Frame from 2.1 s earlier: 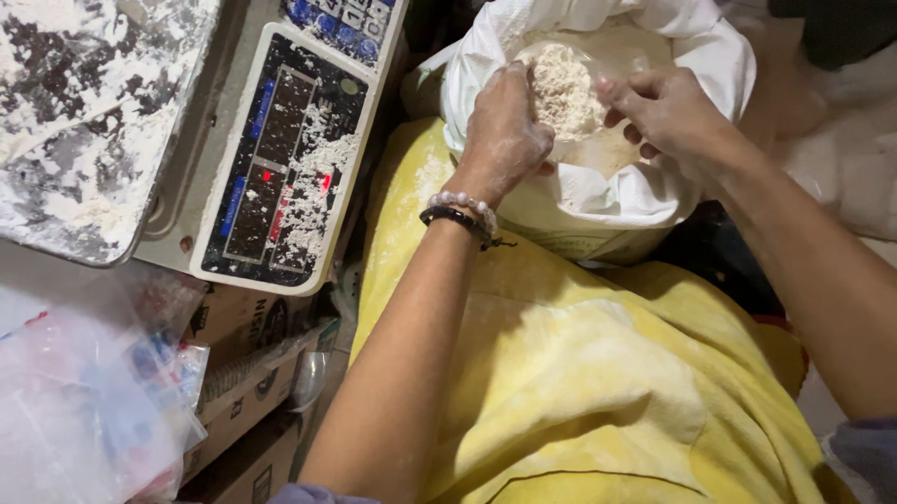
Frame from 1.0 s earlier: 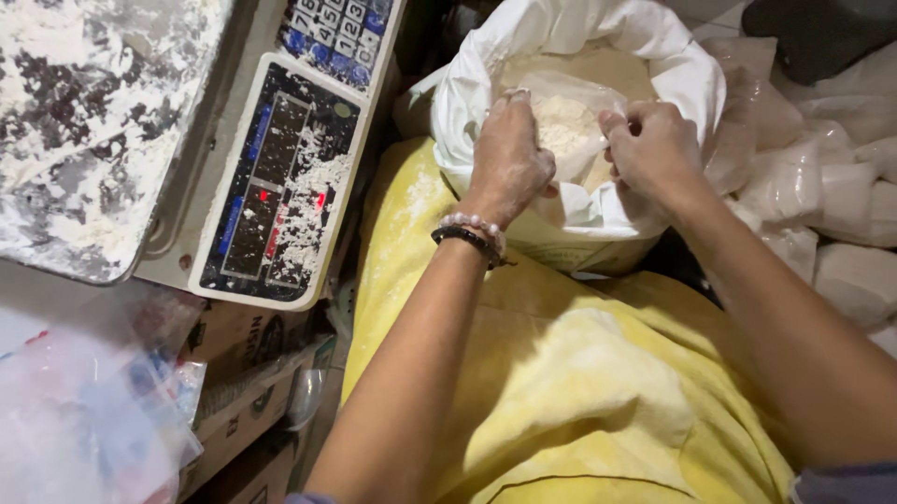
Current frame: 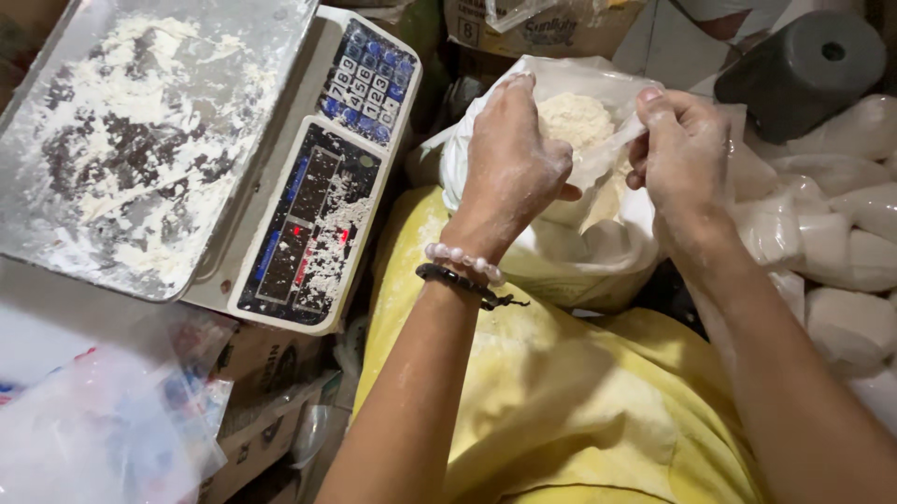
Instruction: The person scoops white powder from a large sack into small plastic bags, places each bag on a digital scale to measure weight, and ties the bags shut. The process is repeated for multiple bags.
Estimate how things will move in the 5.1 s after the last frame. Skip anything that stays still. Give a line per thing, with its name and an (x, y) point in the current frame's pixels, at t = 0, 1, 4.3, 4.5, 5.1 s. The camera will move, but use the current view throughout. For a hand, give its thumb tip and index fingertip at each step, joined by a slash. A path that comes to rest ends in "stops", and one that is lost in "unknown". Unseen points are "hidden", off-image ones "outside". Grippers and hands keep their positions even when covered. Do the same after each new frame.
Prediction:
clear plastic bag of flour: (582, 129) (505, 169) outside outside outside
left hand: (556, 148)/(525, 81) (452, 131)/(421, 24) outside outside outside
right hand: (649, 89)/(629, 119) (611, 10)/(587, 81) outside/(15, 27) outside/(10, 21) outside/(53, 4)

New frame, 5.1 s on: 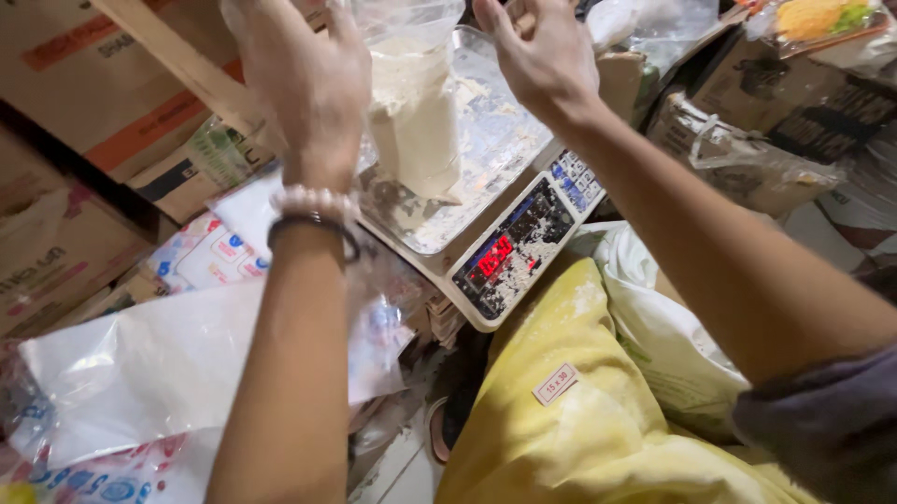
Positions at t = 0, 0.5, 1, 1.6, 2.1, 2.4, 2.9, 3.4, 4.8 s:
left hand: outside (643, 210)/(638, 173) (674, 334)/(678, 316) (657, 340)/(666, 313) (655, 340)/(665, 314) (655, 337)/(663, 306) (656, 335)/(662, 303) (653, 329)/(659, 303) (522, 305)/(469, 254)
right hand: (483, 3)/(508, 41) (614, 159)/(614, 173) (683, 323)/(697, 318) (681, 321)/(693, 316) (706, 284)/(733, 274) (666, 314)/(680, 280) (672, 311)/(691, 274) (668, 318)/(687, 270) (673, 320)/(704, 291)

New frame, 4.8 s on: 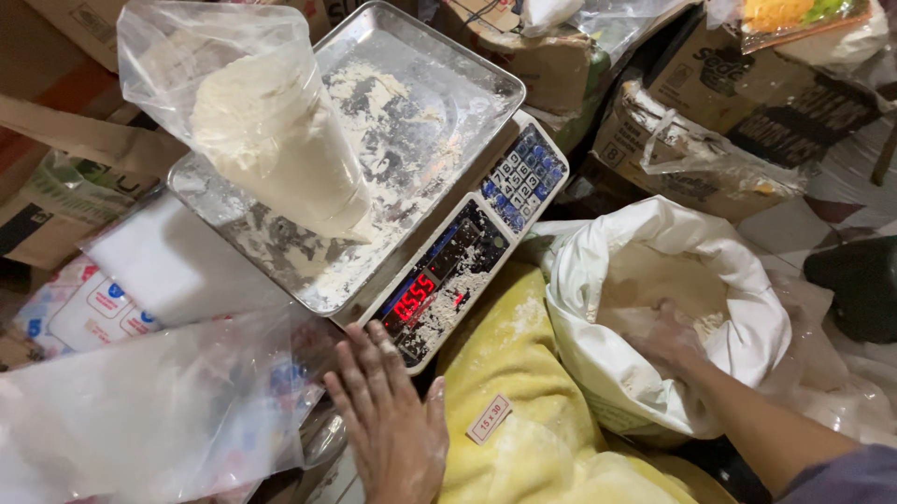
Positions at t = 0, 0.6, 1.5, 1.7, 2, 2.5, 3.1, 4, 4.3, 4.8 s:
translucent plastic scoop: (634, 322) (636, 329) (648, 313) (673, 301) (683, 306) (688, 310) (691, 313) (690, 275) (603, 213) outside
left hand: (439, 376)/(370, 326) (453, 379)/(413, 316) (429, 428)/(371, 387) (450, 418)/(420, 393) (517, 343)/(495, 277) (507, 412)/(472, 373) (496, 409)/(475, 360) (519, 336)/(505, 295) (460, 285)/(454, 250) (142, 202)/(182, 177)
right hand: (627, 337)/(660, 301) (627, 345)/(646, 316) (637, 343)/(675, 290) (658, 336)/(701, 276) (666, 337)/(714, 276) (669, 341)/(721, 284) (679, 334)/(745, 282) (755, 282)/(794, 253) (694, 217)/(717, 175) outside

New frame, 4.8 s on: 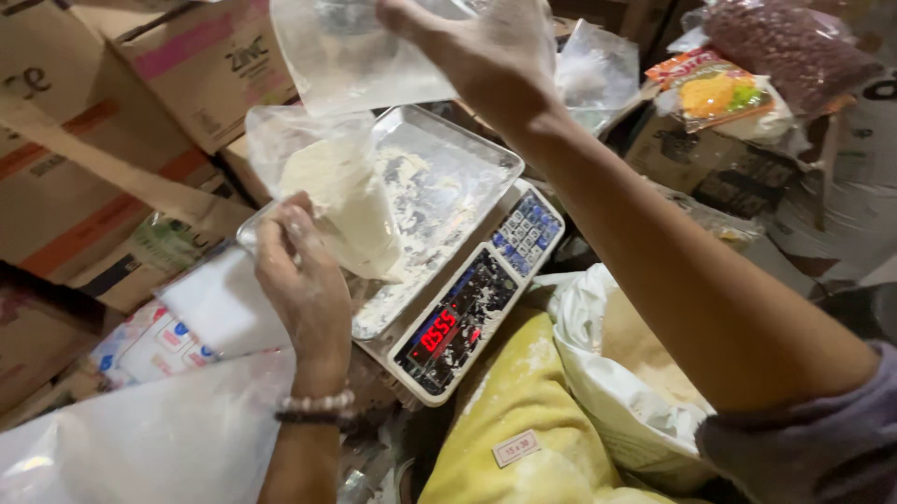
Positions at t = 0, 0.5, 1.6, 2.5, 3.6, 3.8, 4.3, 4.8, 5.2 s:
clear plastic bag of flour: (334, 193) (336, 197) (335, 199) (340, 192) (340, 192) (340, 192) (340, 192) (339, 196) (344, 210)
translucent plastic scoop: (367, 49) (302, 91) (390, 115) (461, 167) (571, 238) (552, 201) (395, 111) (329, 104) (359, 135)
left hand: (294, 209)/(307, 201) (245, 171)/(258, 164) (261, 181)/(266, 170) (358, 273)/(357, 251) (568, 305)/(540, 273) (501, 278)/(488, 252) (233, 191)/(263, 179) (231, 154)/(296, 145) (243, 154)/(280, 150)
right hand: (385, 28)/outside (300, 127)/(285, 51) (418, 70)/(434, 68) (503, 137)/(505, 143) (620, 220)/(609, 224) (603, 181)/(592, 184) (391, 87)/(437, 51) (310, 125)/(348, 52) (343, 101)/(398, 75)

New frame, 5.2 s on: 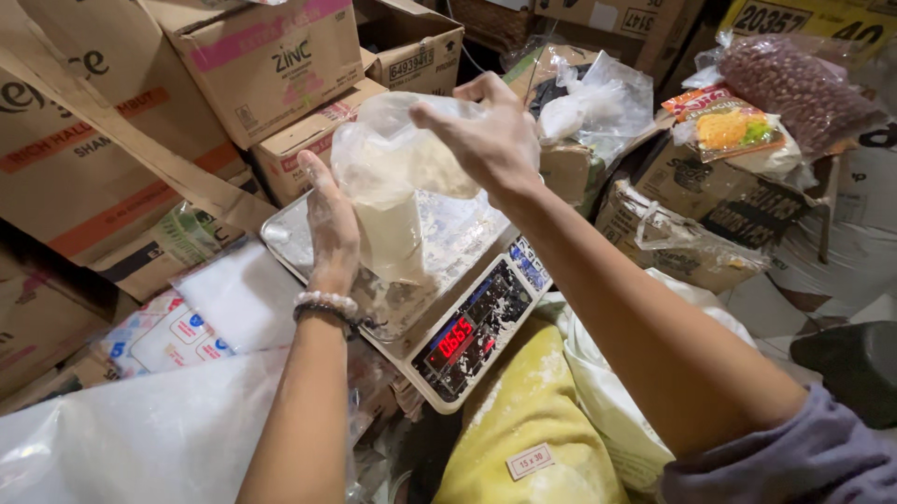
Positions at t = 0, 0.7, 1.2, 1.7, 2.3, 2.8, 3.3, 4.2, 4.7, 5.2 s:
translucent plastic scoop: (418, 146) (515, 192) (549, 196) (568, 205) (642, 266) (699, 336) (734, 381) hidden hidden hidden
left hand: (303, 156)/(327, 156) (337, 250)/(333, 230) (367, 252)/(355, 233) (390, 250)/(378, 228) (528, 270)/(505, 249) (631, 306)/(631, 301) (682, 348)/(670, 360) (695, 338)/(707, 347) (574, 289)/(602, 293) (458, 273)/(497, 271)
right hand: (411, 113)/(459, 94) (557, 161)/(565, 167) (601, 172)/(606, 180) (625, 186)/(624, 195) (696, 256)/(690, 259) (757, 335)/(753, 335) (785, 379)/(796, 387) (768, 358)/(744, 358) (648, 302)/(629, 303) (527, 269)/(515, 270)

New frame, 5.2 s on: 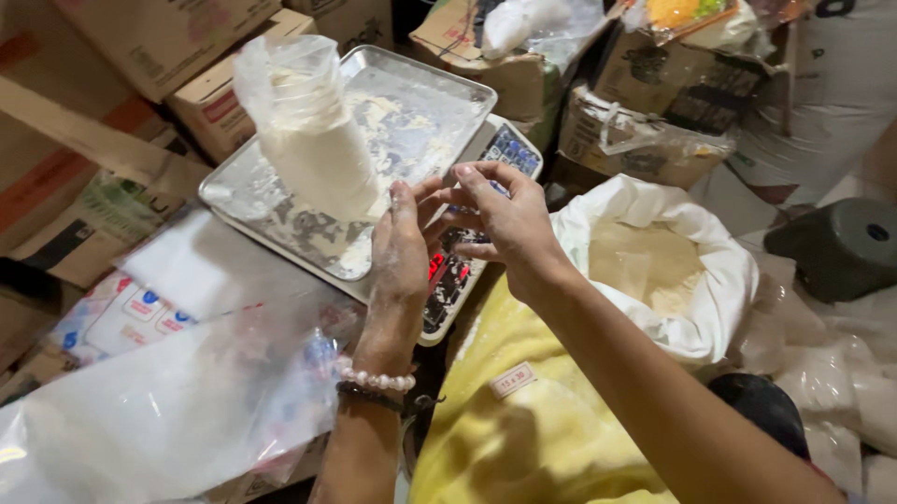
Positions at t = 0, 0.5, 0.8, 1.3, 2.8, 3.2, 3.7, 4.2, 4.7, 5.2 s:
clear plastic bag of flour: (308, 134) (308, 134) (308, 134) (305, 128) (268, 106) (298, 106) (323, 135) (356, 172) (359, 182) (354, 190)
left hand: (395, 186)/(441, 182) (292, 165)/(337, 155) (228, 139)/(273, 133) (220, 89)/(262, 110) (214, 53)/(144, 19) (228, 13)/(244, 21) (274, 7)/outside (340, 89)/(316, 102) (328, 87)/(305, 97) (318, 78)/(303, 75)
right hand: (464, 168)/(456, 175) (372, 131)/(372, 142) (341, 100)/(341, 114) (328, 58)/(331, 73) outside (288, 96)/(301, 32) (298, 31)/(278, 23) (266, 3)/(255, 26) outside/(235, 40) outside/(152, 30)

